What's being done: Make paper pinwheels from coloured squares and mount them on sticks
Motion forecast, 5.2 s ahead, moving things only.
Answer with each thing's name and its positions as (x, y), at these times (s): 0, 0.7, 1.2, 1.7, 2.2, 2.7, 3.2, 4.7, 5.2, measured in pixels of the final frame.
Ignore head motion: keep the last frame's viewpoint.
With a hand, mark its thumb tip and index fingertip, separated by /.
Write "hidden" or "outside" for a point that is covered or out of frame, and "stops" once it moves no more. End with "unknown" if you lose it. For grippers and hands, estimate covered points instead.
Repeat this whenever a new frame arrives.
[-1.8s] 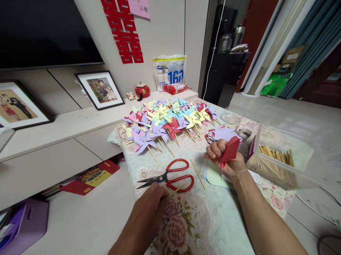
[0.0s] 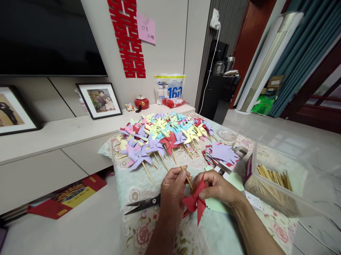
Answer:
red paper pinwheel: (196, 200) (200, 183) stops
thin wooden stick: (188, 179) (191, 173) (195, 174) (195, 174) (194, 174) (195, 175) (194, 175) (194, 176) hidden
left hand: (188, 171)/(185, 170) (192, 175)/(191, 173) (195, 176)/(196, 175) (194, 177)/(195, 175) (193, 178)/(195, 176) (193, 179)/(195, 176) (192, 181)/(194, 176) (189, 183)/(194, 178) (188, 186)/(196, 179)
right hand: (198, 198)/(198, 194) (201, 177)/(198, 182) (200, 174)/(197, 179) (199, 176)/(197, 179) (199, 176)/(196, 179) (199, 178)/(196, 179) (198, 177)/(196, 180) (198, 175)/(195, 177) (200, 175)/(197, 176)

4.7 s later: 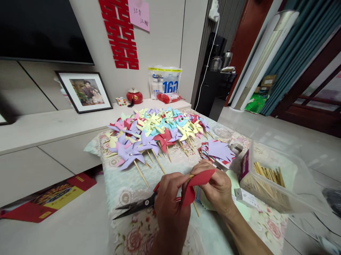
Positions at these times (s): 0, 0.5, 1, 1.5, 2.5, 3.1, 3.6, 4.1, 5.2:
red paper pinwheel: (195, 183) (196, 184) (200, 181) (206, 188) (192, 175) (185, 171) (180, 169) (180, 169) (193, 172)
thin wooden stick: (191, 176) hidden hidden hidden (189, 200) (185, 195) (184, 193) (184, 194) hidden
left hand: (185, 185)/(191, 179) (184, 188)/(193, 181) (196, 195)/(200, 179) (196, 191)/(201, 187) (198, 185)/(194, 183) (192, 181)/(186, 179) (188, 178)/(182, 172) (189, 180)/(184, 174) (193, 182)/(192, 175)
right hand: (196, 175)/(192, 178) (197, 176)/(194, 178) (201, 176)/(198, 177) (206, 185)/(207, 188) (203, 167)/(194, 161) (204, 162)/(200, 155) (192, 172)/(186, 168) (187, 175)/(185, 171) (194, 170)/(197, 172)

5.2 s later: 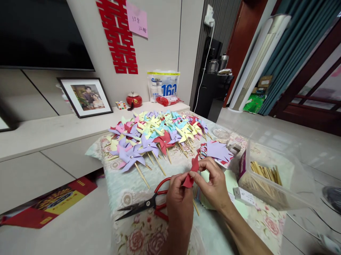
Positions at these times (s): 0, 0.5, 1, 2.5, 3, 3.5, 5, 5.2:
red paper pinwheel: (192, 172) (170, 164) (172, 154) (195, 126) (196, 130) stops
thin wooden stick: hidden (182, 183) (180, 171) hidden hidden hidden hidden hidden
thin wooden stick: (196, 207) (196, 207) (196, 207) (196, 207) (196, 207) (196, 207) (166, 225) (168, 229)
left hand: (192, 181)/(191, 175) (180, 172)/(177, 171) (174, 172)/(171, 166) (185, 175)/(182, 170) (178, 175)/(177, 168) (168, 173)/(167, 168) (170, 224)/(175, 215) (172, 226)/(176, 230)
right hand: (193, 170)/(195, 171) (187, 175)/(186, 182) (184, 177)/(184, 184) (190, 133)/(191, 138) unknown

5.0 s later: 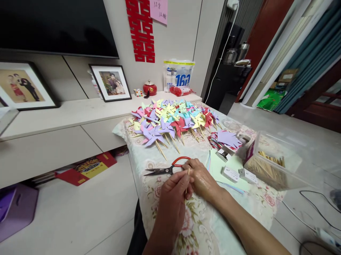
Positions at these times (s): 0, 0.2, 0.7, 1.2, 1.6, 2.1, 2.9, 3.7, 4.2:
red-handled scissors: (169, 170) (169, 170) (192, 186) (222, 196) (219, 198) (214, 199) stops
thin wooden stick: (189, 174) (190, 176) (188, 178) (189, 179) (191, 181) (195, 186) stops
left hand: (191, 174)/(193, 172) (192, 176)/(194, 180) (191, 180)/(191, 176) (191, 181)/(189, 184) (193, 184)/(190, 187) (198, 189)/(194, 194) stops
right hand: (185, 175)/(182, 174) (185, 178)/(184, 178) (213, 207)/(211, 201) (226, 221)/(236, 220) (227, 225)/(232, 219) (223, 222)/(228, 216) (224, 222)/(223, 213) (231, 216)/(225, 212) (229, 215)/(226, 213)

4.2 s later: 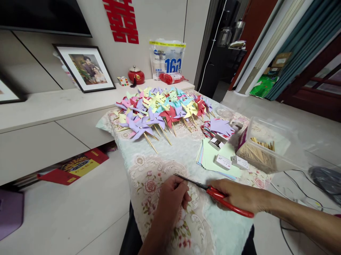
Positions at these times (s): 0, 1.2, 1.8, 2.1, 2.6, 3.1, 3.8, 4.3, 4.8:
red-handled scissors: (206, 187) (210, 167) (204, 166) (206, 163) (208, 162) (207, 162) (215, 194) (210, 193) (207, 192)
thin wooden stick: (187, 178) (191, 185) (198, 189) (197, 186) (197, 185) (197, 185) (185, 178) (188, 181) (187, 181)
left hand: (189, 182)/(186, 188) (181, 179)/(174, 184) (198, 194)/(202, 197) (199, 192)/(197, 196) (199, 190)/(196, 198) (199, 190)/(195, 193) (187, 180)/(185, 188) (192, 184)/(187, 190) (190, 183)/(186, 190)
right hand: (221, 203)/(218, 202) (204, 192)/(206, 184) (197, 193)/(205, 183) (196, 189)/(205, 180) (198, 188)/(204, 178) (196, 188)/(203, 179) (226, 220)/(234, 214) (217, 218)/(224, 209) (221, 212)/(219, 208)

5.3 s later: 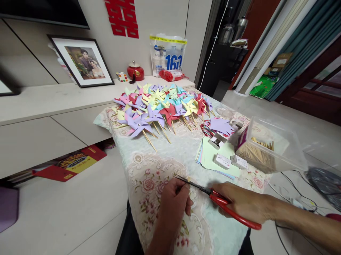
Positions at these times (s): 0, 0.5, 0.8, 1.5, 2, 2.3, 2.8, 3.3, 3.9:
red-handled scissors: (208, 191) (208, 189) (213, 195) (199, 230) stops
thin wooden stick: (188, 181) (188, 183) (175, 177) hidden hidden hidden hidden hidden (161, 168)
left hand: (191, 183)/(187, 190) (192, 184)/(188, 188) (175, 180)/(173, 182) (165, 162)/(165, 160) (165, 176)/(169, 170) (169, 181)/(173, 181) (170, 181)/(175, 176) (170, 181)/(175, 179) (166, 182)/(172, 179)
right hand: (223, 208)/(220, 207) (219, 209)/(222, 205) (221, 222)/(231, 214) unknown

